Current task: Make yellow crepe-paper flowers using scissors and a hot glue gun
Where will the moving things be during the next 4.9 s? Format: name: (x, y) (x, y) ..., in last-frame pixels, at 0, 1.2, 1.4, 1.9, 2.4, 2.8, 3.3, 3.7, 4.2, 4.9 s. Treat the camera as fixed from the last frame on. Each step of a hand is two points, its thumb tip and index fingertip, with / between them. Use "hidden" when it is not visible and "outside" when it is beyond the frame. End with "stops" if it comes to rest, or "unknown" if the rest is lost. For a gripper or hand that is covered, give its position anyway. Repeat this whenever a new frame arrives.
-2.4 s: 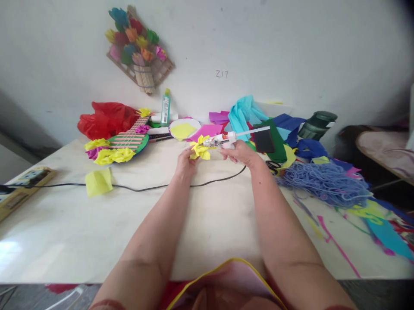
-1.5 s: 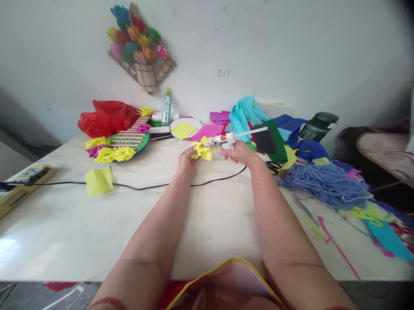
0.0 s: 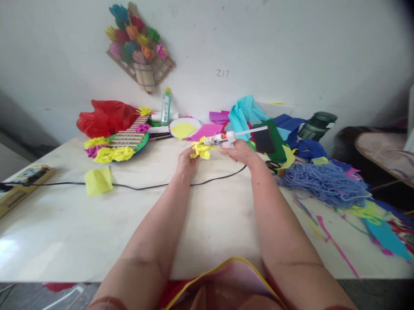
yellow crepe-paper flower: (201, 150) (185, 140) (181, 138) (186, 140) (190, 143) (189, 143) (188, 143) (188, 143) (190, 144) (194, 145)
white hot glue gun: (224, 139) (216, 146) (207, 155) (206, 163) stops
pink paper sheet: (208, 132) (208, 132) (208, 132) (208, 132) (208, 132) (204, 130) (205, 122) (210, 99) (217, 114) (232, 144)
left hand: (195, 149)/(194, 145) (178, 145)/(176, 143) (174, 143)/(173, 140) (179, 145)/(177, 141) (183, 146)/(181, 142) (182, 146)/(180, 142) (181, 146)/(179, 142) (181, 146)/(179, 143) (184, 145)/(181, 143) (187, 147)/(185, 143)
right hand: (216, 151)/(226, 152) (220, 154)/(218, 145) (211, 159)/(208, 148) (212, 150)/(209, 150) (211, 143)/(210, 141) (202, 143)/(207, 140) (209, 128)/(208, 132) (214, 114)/(213, 111) (219, 133)/(218, 134) unknown

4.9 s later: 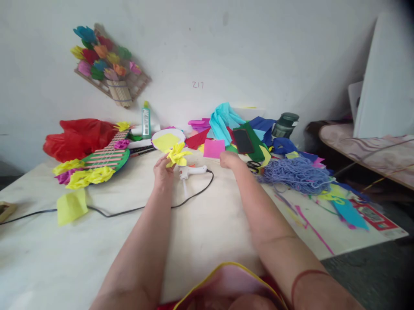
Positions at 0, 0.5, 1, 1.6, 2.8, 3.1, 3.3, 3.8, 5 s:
yellow crepe-paper flower: (177, 156) (180, 157) (184, 158) (186, 159) (190, 162) (190, 162) (190, 162) (190, 162) (186, 157)
thin wooden stick: hidden (212, 147) (221, 146) (219, 147) (220, 149) stops
left hand: (171, 159)/(168, 155) (174, 159)/(172, 155) (177, 161)/(176, 156) (178, 162)/(178, 157) (183, 163)/(183, 159) (183, 163)/(183, 158) (183, 163)/(184, 158) (183, 162)/(183, 157) (180, 159)/(178, 154)

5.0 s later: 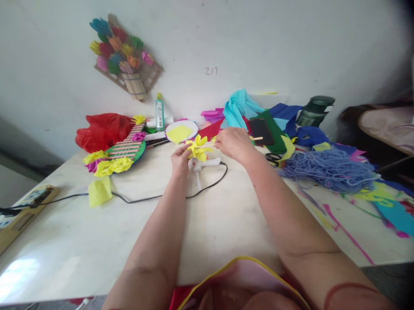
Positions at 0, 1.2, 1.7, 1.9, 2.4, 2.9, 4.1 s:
yellow crepe-paper flower: (199, 148) (197, 147) (198, 147) (198, 147) (203, 147) (202, 154) (206, 155)
thin wooden stick: (234, 141) (237, 139) (220, 130) (221, 138) (220, 134) (214, 138) (208, 136)
left hand: (193, 150)/(191, 145) (191, 150)/(190, 146) (192, 150)/(189, 146) (192, 150)/(190, 147) (190, 149)/(190, 143) (194, 147)/(195, 146) (202, 148)/(202, 146)
right hand: (218, 142)/(217, 144) (220, 140)/(220, 143) (215, 139)/(218, 144) (212, 144)/(216, 149) (216, 145)/(215, 147) (214, 148)/(212, 149) (206, 146)/(206, 144)

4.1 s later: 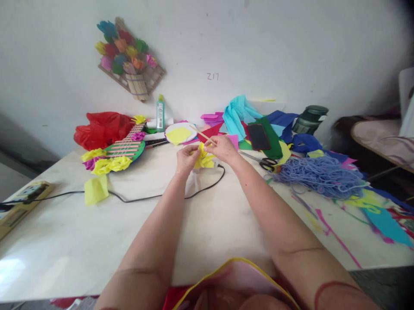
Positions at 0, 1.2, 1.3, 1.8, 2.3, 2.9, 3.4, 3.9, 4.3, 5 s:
thin wooden stick: (208, 139) (209, 141) (209, 141) (208, 143) (208, 142) (210, 141) (211, 140) (210, 140) (216, 137) hidden
right hand: (205, 149)/(205, 147) (210, 150)/(208, 148) (210, 150)/(208, 148) (209, 148)/(208, 151) (210, 150)/(210, 152) (211, 149)/(209, 151) (208, 149)/(208, 150) (208, 149)/(209, 151) (216, 140)/(216, 144) (214, 144)/(211, 144)

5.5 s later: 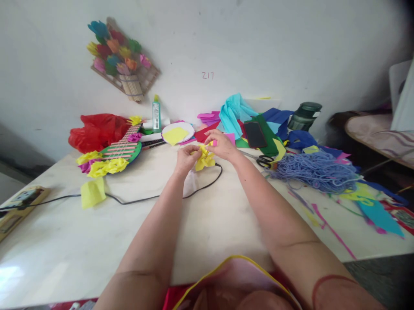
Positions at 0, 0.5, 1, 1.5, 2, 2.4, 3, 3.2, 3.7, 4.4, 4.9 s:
left hand: (201, 152)/(201, 152) (202, 152)/(201, 152) (202, 153)/(203, 151) (203, 152)/(201, 145) (199, 151)/(198, 143) (201, 150)/(201, 142) (199, 151)/(198, 142) (201, 150)/(198, 145) (199, 150)/(195, 152) (199, 151)/(199, 150) (201, 152)/(202, 151)

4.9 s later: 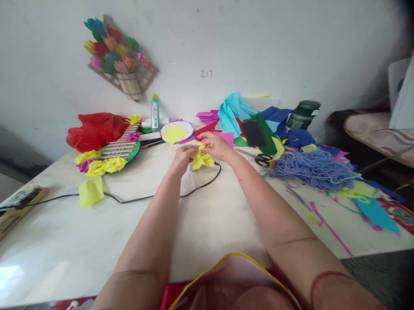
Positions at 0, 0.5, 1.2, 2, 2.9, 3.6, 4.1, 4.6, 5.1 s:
right hand: (202, 149)/(201, 151) (202, 149)/(202, 152) (201, 149)/(202, 152) (205, 150)/(207, 152) (202, 150)/(203, 152) (202, 149)/(203, 151) (201, 148)/(201, 151) (210, 139)/(208, 143) (226, 156)/(225, 154)

